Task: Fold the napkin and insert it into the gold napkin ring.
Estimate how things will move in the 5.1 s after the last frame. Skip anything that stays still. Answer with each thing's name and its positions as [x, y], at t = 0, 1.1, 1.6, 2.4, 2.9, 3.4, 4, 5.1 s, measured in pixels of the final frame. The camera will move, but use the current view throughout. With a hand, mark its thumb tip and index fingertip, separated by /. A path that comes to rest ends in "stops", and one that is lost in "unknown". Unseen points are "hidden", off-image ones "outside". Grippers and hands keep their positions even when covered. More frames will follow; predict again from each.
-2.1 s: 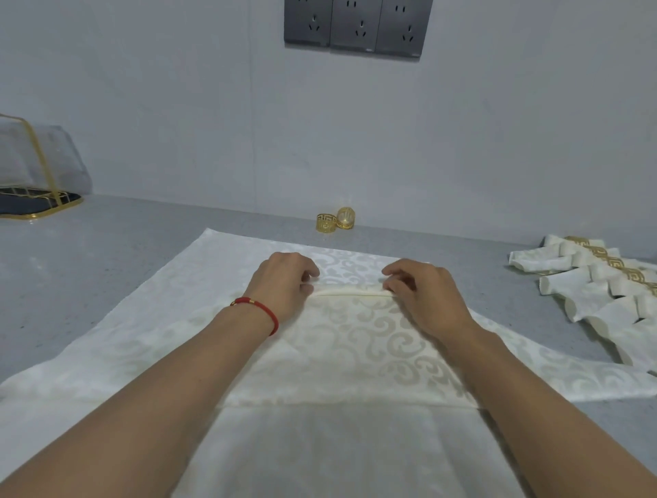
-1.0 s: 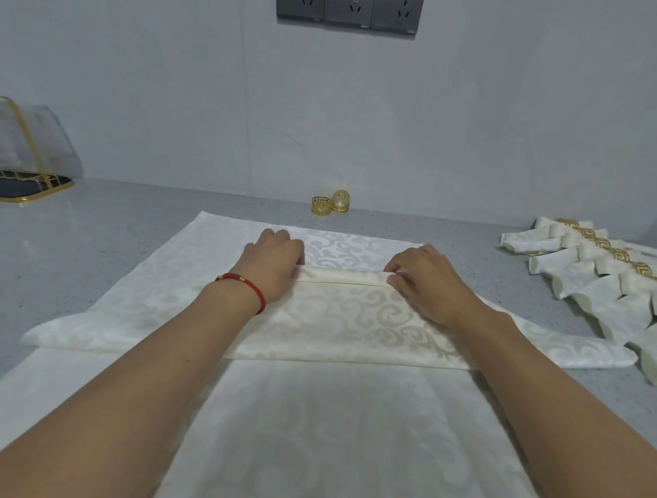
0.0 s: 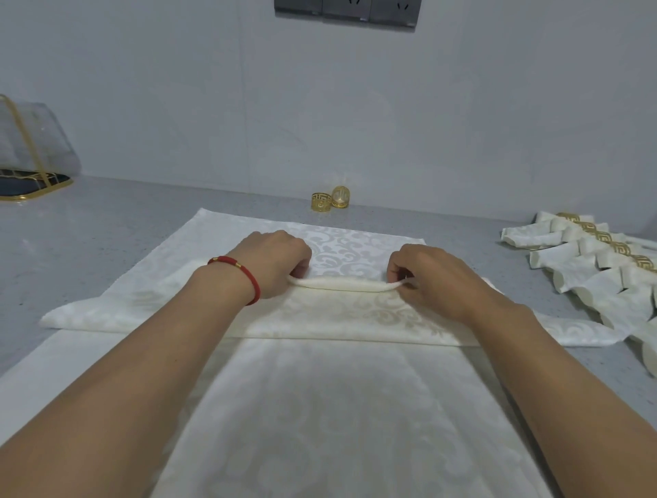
cream patterned cloth napkin: [344, 306] [338, 302] [340, 309] [348, 322] [318, 320] [319, 322] [338, 342] [367, 333]
left hand: [277, 270]/[299, 274] [285, 284]/[293, 281] [270, 291]/[297, 286] [289, 330]/[312, 297] [299, 304]/[300, 319] [311, 310]/[296, 306] [302, 327]/[313, 326] [332, 325]/[308, 316]
right hand: [409, 284]/[395, 285] [391, 289]/[386, 287] [409, 310]/[395, 306] [423, 341]/[409, 338] [332, 303]/[352, 273] [318, 312]/[350, 269] [319, 311]/[352, 270] [397, 326]/[423, 322]

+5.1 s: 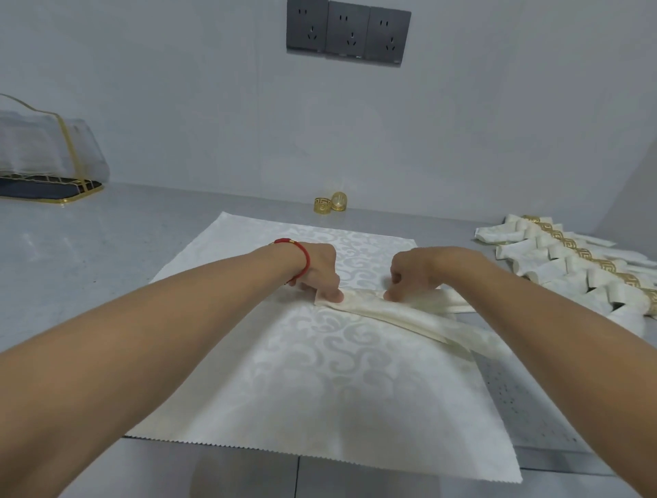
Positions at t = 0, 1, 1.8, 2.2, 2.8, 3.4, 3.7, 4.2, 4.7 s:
cream patterned cloth napkin: [364, 303] [357, 305] [356, 297] [357, 296] [361, 291] [321, 240] [286, 228] [284, 226] [319, 229]
gold napkin ring: [322, 205] [322, 205] [322, 205] [322, 205] [322, 205] [322, 205] [322, 204] [349, 193] [403, 241]
left hand: [338, 297]/[319, 290] [338, 299]/[323, 296] [352, 294]/[350, 281] [353, 298]/[350, 282] [355, 294]/[355, 279] [303, 236]/[301, 230] [263, 234]/[261, 234] [265, 236]/[259, 235] [286, 245]/[282, 246]
right hand: [387, 297]/[408, 295] [370, 289]/[384, 293] [367, 298]/[359, 288] [366, 289]/[357, 282] [366, 289]/[366, 286] [343, 223]/[339, 225] [337, 203]/[330, 207] [350, 188]/[353, 195] [402, 240]/[413, 235]

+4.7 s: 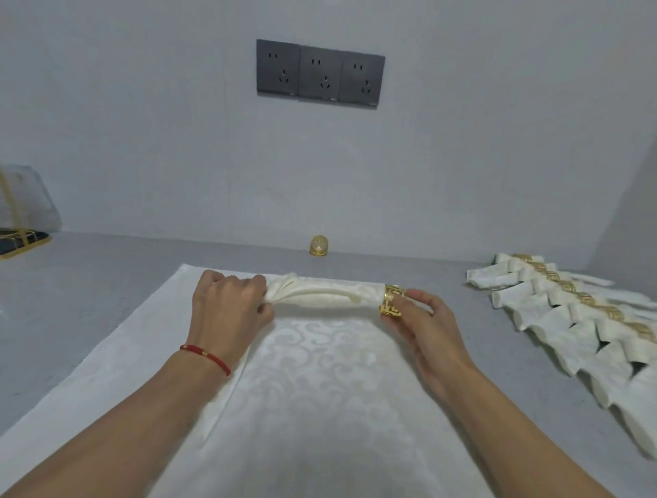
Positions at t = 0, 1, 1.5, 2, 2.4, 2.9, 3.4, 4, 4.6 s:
cream patterned cloth napkin: [293, 290] [294, 300] [316, 315] [323, 300] [330, 303] [338, 314] [326, 324] [338, 313] [333, 311]
gold napkin ring: [391, 301] [368, 320] [342, 320] [345, 301] [354, 307] [357, 316] [344, 322] [319, 314] [336, 304]
left hand: [253, 312]/[248, 314] [259, 307]/[255, 307] [287, 315]/[286, 316] [283, 300]/[287, 308] [290, 292]/[294, 309] [304, 301]/[306, 313] [357, 322]/[357, 297] [322, 305]/[327, 294] [317, 299]/[318, 284]
right hand: [390, 300]/[401, 291] [368, 330]/[371, 305] [339, 334]/[353, 314] [345, 308]/[358, 319] [362, 307]/[355, 310] [351, 319]/[347, 316] [345, 324]/[341, 320] [365, 304]/[361, 297] [369, 294]/[363, 297]

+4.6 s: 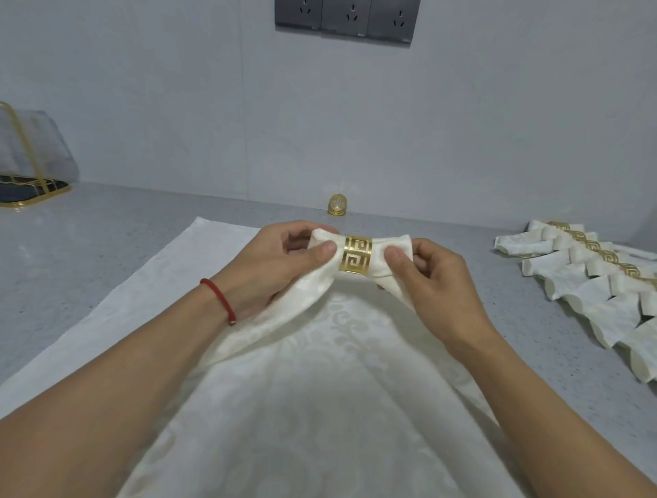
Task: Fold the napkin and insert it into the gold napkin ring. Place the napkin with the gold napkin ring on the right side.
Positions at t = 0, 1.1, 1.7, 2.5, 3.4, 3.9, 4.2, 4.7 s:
cream patterned cloth napkin: [354, 259] [352, 262] [356, 263] [464, 296] [630, 341] outside stops
cream patterned cloth napkin: [313, 339] [313, 339] [313, 339] [313, 339] [313, 339] [313, 339] [300, 380] [352, 400]
gold napkin ring: [356, 255] [356, 257] [362, 259] [556, 318] outside outside stops
left hand: [335, 251]/[336, 237] [335, 263]/[337, 234] [344, 267]/[340, 242] [513, 311]/[500, 316] outside [560, 411]/[582, 408] outside/[443, 413] outside/[436, 493]
right hand: [392, 249]/[385, 252] [375, 257]/[376, 258] [406, 235]/[380, 262] [586, 296]/[601, 326] outside outside [459, 394]/[443, 360] [503, 475]/[481, 461]

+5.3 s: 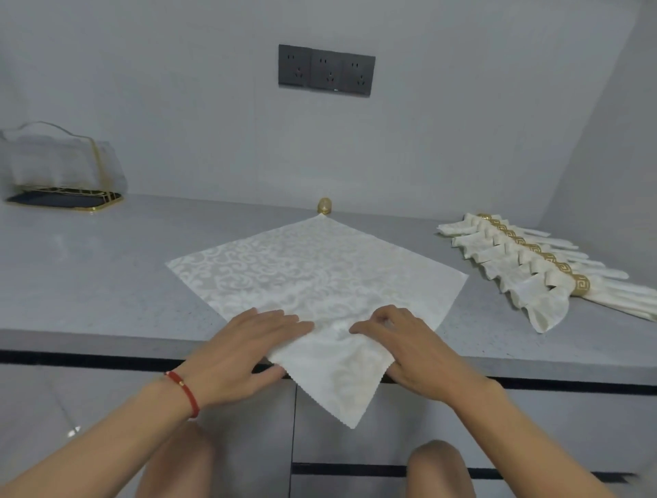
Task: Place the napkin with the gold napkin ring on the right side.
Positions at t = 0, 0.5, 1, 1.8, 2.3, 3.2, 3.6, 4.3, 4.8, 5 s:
cream patterned cloth napkin: [320, 287] [324, 283] [328, 274] [327, 291] [328, 288] [323, 292] stops
left hand: [286, 361]/[310, 322] [279, 256]/[277, 269] [305, 229]/[297, 235] [314, 242]/[311, 246] [316, 234]/[311, 230] [320, 240]/[318, 246] [321, 238]/[322, 242] [320, 231]/[324, 233] [319, 232]/[325, 231] [316, 230]/[322, 237]
right hand: [372, 352]/[351, 326] [361, 277]/[356, 275] [359, 235]/[367, 237] [346, 242]/[351, 248] [352, 234]/[351, 236] [337, 228]/[336, 227] [337, 228]/[332, 231] [347, 232]/[336, 234] [342, 231]/[337, 233] [347, 237]/[339, 239]

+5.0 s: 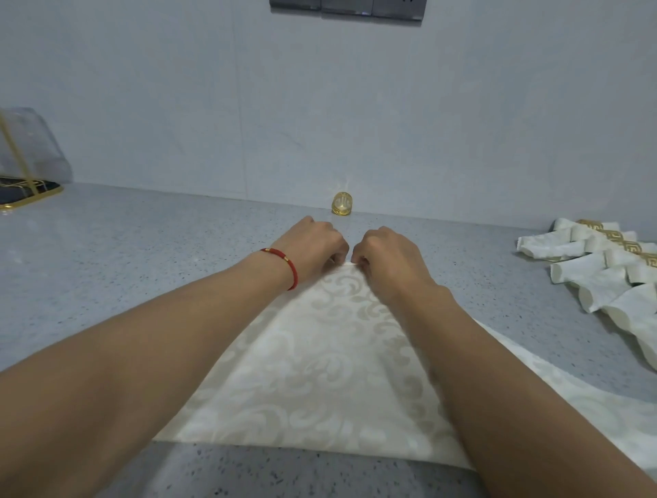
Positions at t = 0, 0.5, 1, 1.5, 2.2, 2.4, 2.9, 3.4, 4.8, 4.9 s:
cream patterned cloth napkin: [337, 361] [337, 366] [341, 369] [339, 364] [342, 366] [343, 362] [346, 360] [343, 362] [347, 349] [346, 344]
left hand: [325, 251]/[334, 263] [328, 258]/[341, 248] [324, 253]/[333, 263] [322, 263]/[329, 269] [311, 262]/[329, 265] [316, 266]/[332, 265] [310, 262]/[313, 268] [294, 272]/[313, 274] [290, 278]/[302, 282] [285, 280]/[303, 282]
right hand: [375, 263]/[362, 265] [355, 257]/[355, 259] [369, 266]/[359, 272] [361, 266]/[358, 268] [372, 274]/[359, 272] [373, 278]/[359, 277] [378, 274]/[375, 278] [389, 284]/[378, 289] [396, 293]/[388, 293] [399, 295]/[387, 294]

